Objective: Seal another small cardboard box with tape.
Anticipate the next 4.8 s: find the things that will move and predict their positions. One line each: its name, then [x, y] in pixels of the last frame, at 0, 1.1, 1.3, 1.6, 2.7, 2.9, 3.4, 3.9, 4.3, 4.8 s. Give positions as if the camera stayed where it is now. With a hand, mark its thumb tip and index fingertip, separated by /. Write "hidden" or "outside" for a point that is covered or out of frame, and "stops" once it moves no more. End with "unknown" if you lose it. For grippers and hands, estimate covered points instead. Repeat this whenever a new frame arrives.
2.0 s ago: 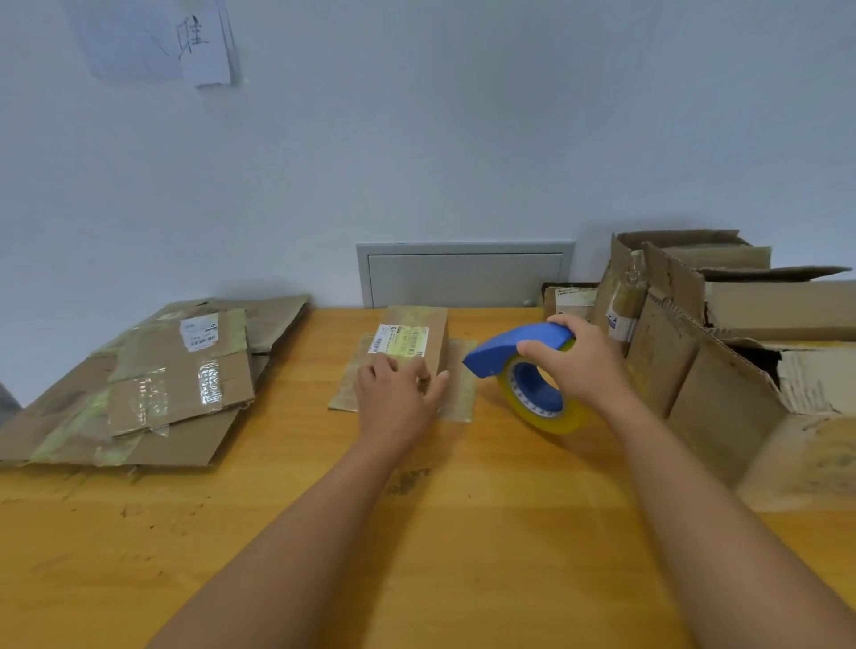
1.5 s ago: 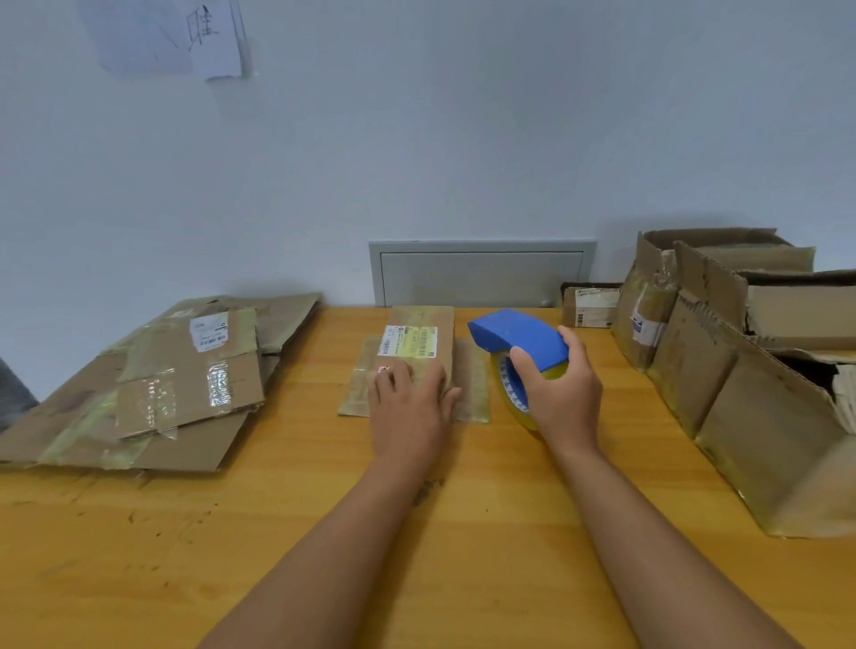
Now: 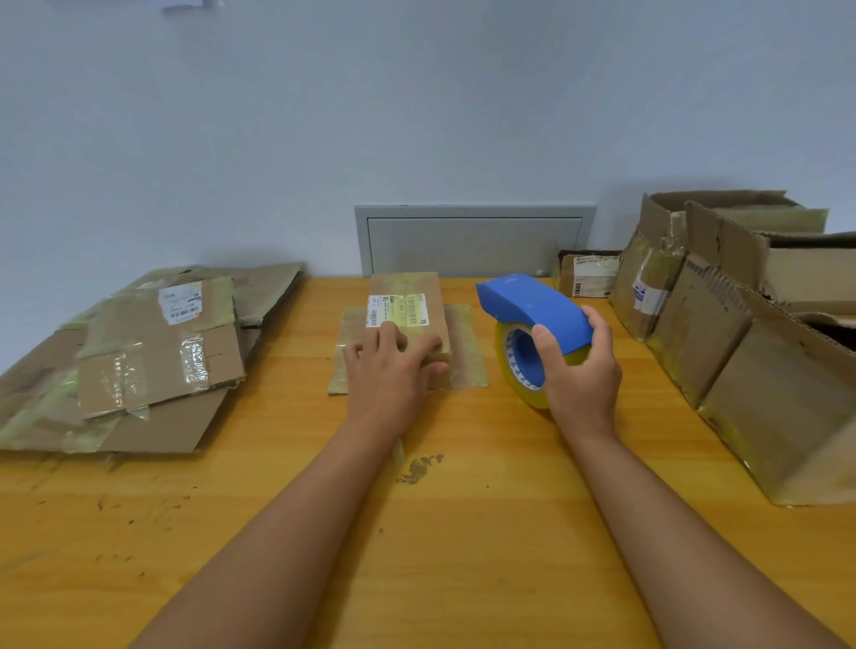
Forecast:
small cardboard box with yellow-white label: [407, 325] [410, 327] [410, 330] [412, 332] [395, 330] [378, 341] [366, 345] stops
left hand: [442, 361]/[429, 350] [426, 363]/[415, 340] [438, 366]/[420, 350] [428, 368]/[426, 345] [424, 368]/[423, 340] [434, 366]/[423, 348] [434, 365]/[427, 339] [429, 358]/[423, 348] [436, 353]/[425, 352] [436, 360]/[427, 347]

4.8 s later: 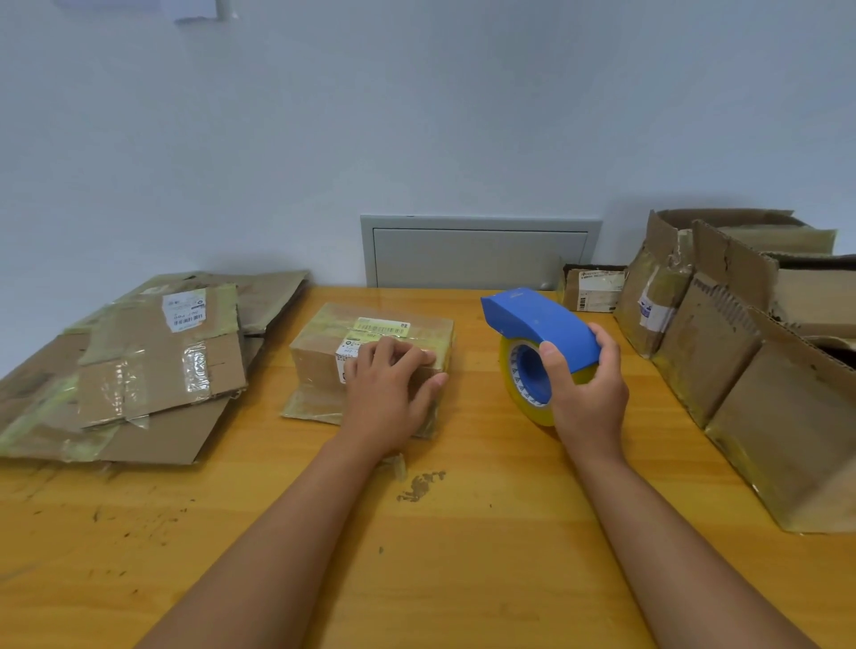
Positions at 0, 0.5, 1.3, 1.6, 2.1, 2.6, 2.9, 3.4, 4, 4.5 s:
small cardboard box with yellow-white label: [373, 356] [372, 356] [371, 377] [384, 377] [397, 373] [405, 354] [404, 337] [412, 322] [414, 316] [378, 286]
blue tape dispenser with yellow roll: [542, 352] [542, 352] [577, 386] [582, 402] stops
left hand: [440, 374]/[431, 360] [438, 367]/[429, 365] [467, 399]/[437, 386] [354, 344]/[331, 323] [346, 347]/[326, 341] [353, 342]/[327, 327] [358, 326]/[323, 326] [387, 333]/[329, 335] [403, 338]/[328, 324] [332, 316]/[307, 335]
right hand: [552, 345]/[585, 321] [552, 344]/[585, 322] [521, 409]/[541, 360] [470, 366]/[487, 346] [457, 345]/[466, 354] [470, 350]/[496, 330] [464, 338]/[493, 327] [456, 336]/[507, 331] [455, 339]/[507, 329] [466, 332]/[474, 326]

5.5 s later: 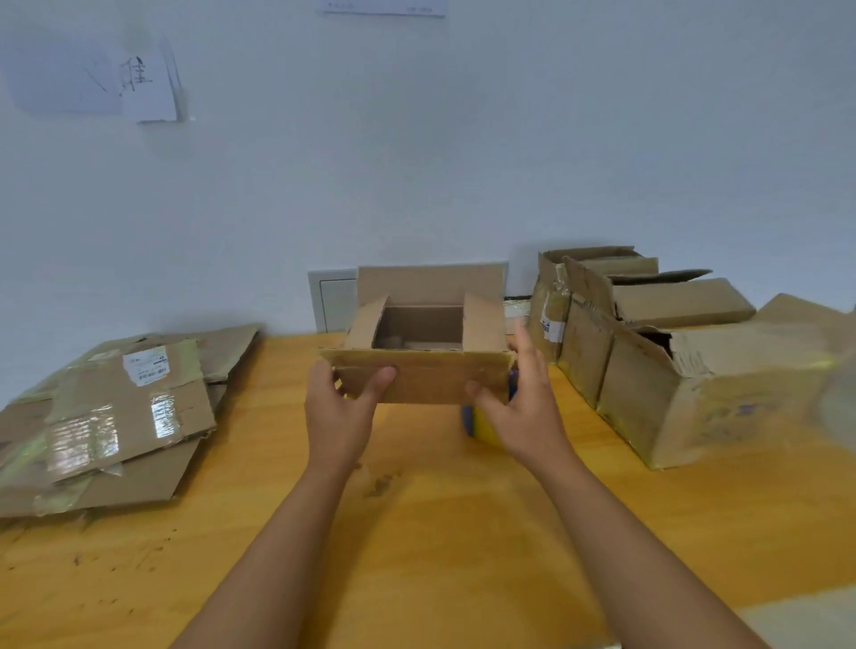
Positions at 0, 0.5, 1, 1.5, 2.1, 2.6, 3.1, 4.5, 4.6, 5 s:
small cardboard box with yellow-white label: [425, 340] [559, 467] [716, 523] outside [837, 479] [699, 463] stops
small brown cardboard box with old tape: [130, 407] [130, 407] [130, 407] [130, 407] [130, 407] [130, 407] [130, 407] [302, 328] [312, 335] [320, 369]
left hand: [391, 370]/[361, 355] [525, 536]/[464, 466] [672, 583]/[626, 540] [827, 552]/[808, 521] [791, 528]/[729, 454] [567, 461]/[519, 407] [369, 418]/[335, 383] [260, 354]/[274, 340] [265, 352]/[279, 356] [281, 362]/[272, 349]
right hand: [468, 382]/[515, 319] [628, 520]/[663, 453] [809, 585]/[841, 546] outside [842, 522]/outside [633, 480]/[659, 415] [404, 415]/[421, 360] [334, 347]/[370, 318] [354, 337]/[397, 311] [330, 380]/[384, 321]

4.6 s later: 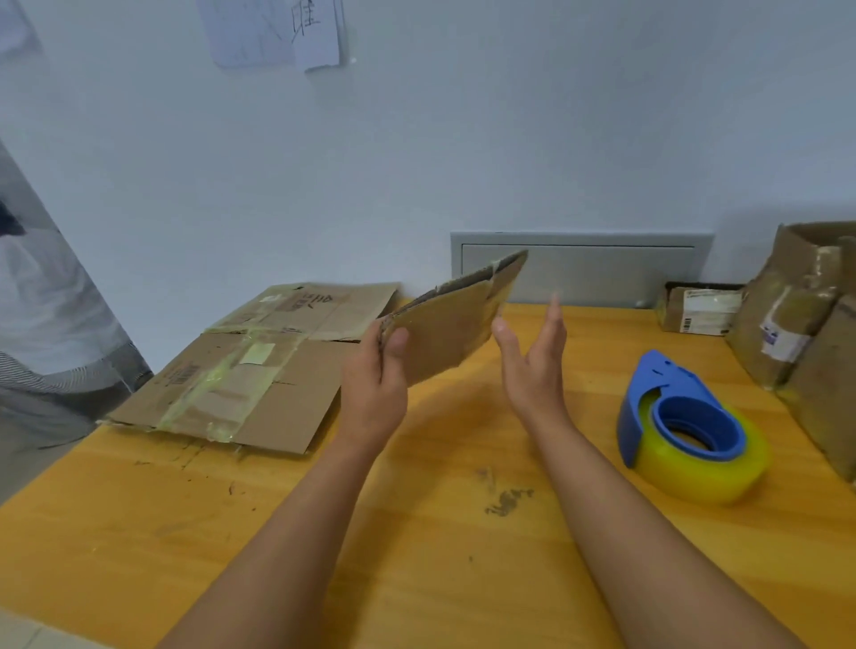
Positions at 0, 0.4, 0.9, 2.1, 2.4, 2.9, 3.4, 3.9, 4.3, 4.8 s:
blue tape dispenser with yellow roll: [691, 431] [691, 431] [691, 431] [691, 431] [691, 431] [698, 414] [583, 389] [590, 390] [593, 389] [556, 273]
small brown cardboard box with old tape: [451, 318] [455, 357] [455, 364] [457, 375] [456, 376] [472, 367] [476, 367] [465, 367] [464, 378] [486, 384]
left hand: [399, 330]/[413, 338] [414, 343]/[407, 323] [422, 350]/[415, 327] [429, 344]/[434, 324] [450, 357]/[439, 332] [469, 364]/[442, 336] [466, 365]/[445, 339] [451, 360]/[439, 339] [452, 371]/[443, 345] [470, 373]/[466, 346]
right hand: [497, 321]/[553, 293] [464, 370]/[535, 305] [481, 363]/[491, 327] [491, 341]/[485, 320] [463, 349]/[456, 330] [610, 399]/[634, 384] [619, 361]/[592, 339] [597, 365]/[618, 345] [584, 366]/[624, 347] [582, 241]/[590, 211]

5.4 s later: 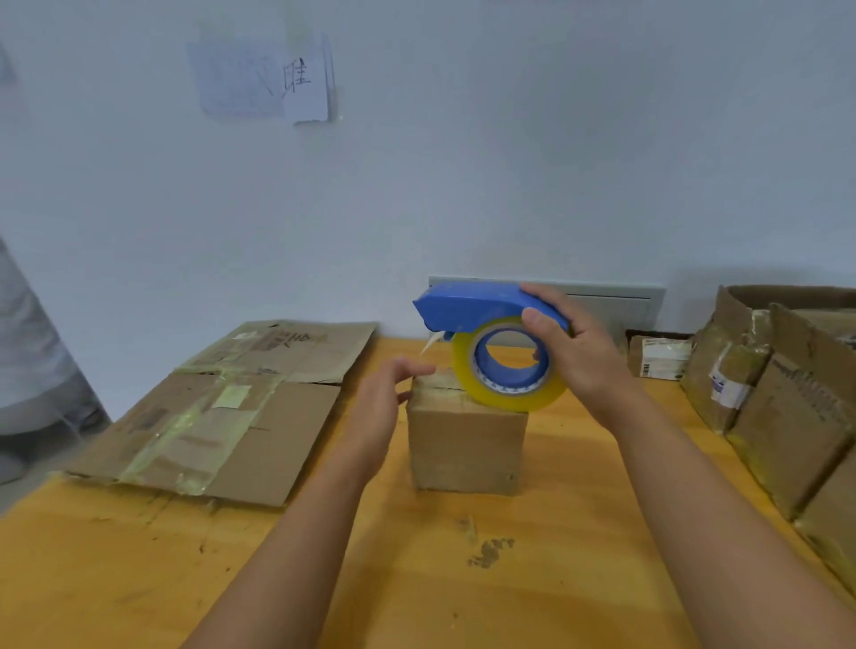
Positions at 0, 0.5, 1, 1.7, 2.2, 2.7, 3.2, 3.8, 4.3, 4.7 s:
blue tape dispenser with yellow roll: [500, 344] [500, 343] [502, 342] [534, 348] [534, 351] [531, 358] [531, 362] [525, 374] [525, 358] [532, 361]
left hand: [407, 357]/[441, 372] [435, 335]/[437, 345] [422, 327]/[426, 335] [382, 369]/[384, 376] [394, 382]/[398, 388] [413, 405]/[413, 417] [447, 395]/[427, 366] [447, 429]/[419, 379] [449, 408]/[436, 369] [456, 405]/[439, 375]

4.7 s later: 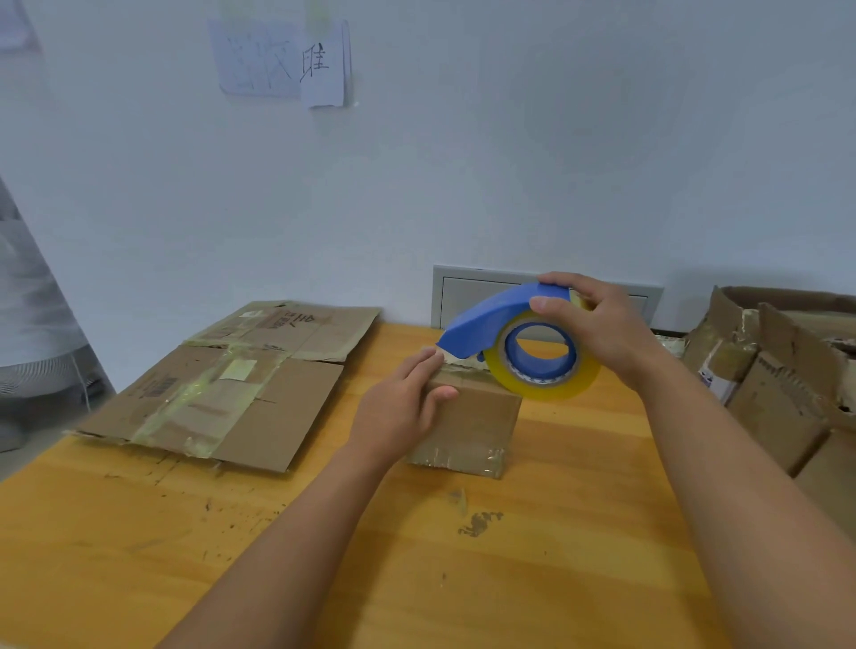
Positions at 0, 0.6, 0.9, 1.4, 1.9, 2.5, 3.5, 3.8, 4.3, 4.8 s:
blue tape dispenser with yellow roll: [528, 341] [544, 360] [543, 362] [520, 358] [535, 365] [541, 371] [555, 404] [568, 411] [596, 418] [586, 399]
small brown cardboard box with old tape: [463, 419] [474, 426] [474, 426] [461, 426] [457, 424] [457, 422] [445, 407] stops
left hand: [454, 384]/[440, 356] [466, 392]/[456, 359] [467, 392]/[455, 362] [444, 397]/[437, 370] [443, 393]/[442, 366] [472, 404]/[450, 374] [493, 411]/[482, 369] [493, 407]/[486, 367] [495, 409]/[492, 369] [494, 409]/[501, 372]
right hand: [536, 297]/[535, 277] [549, 318]/[553, 296] [549, 325]/[553, 299] [521, 316]/[519, 302] [538, 328]/[534, 307] [545, 332]/[544, 312] [569, 384]/[576, 358] [579, 390]/[589, 365] [595, 390]/[598, 360] [555, 345]/[563, 351]

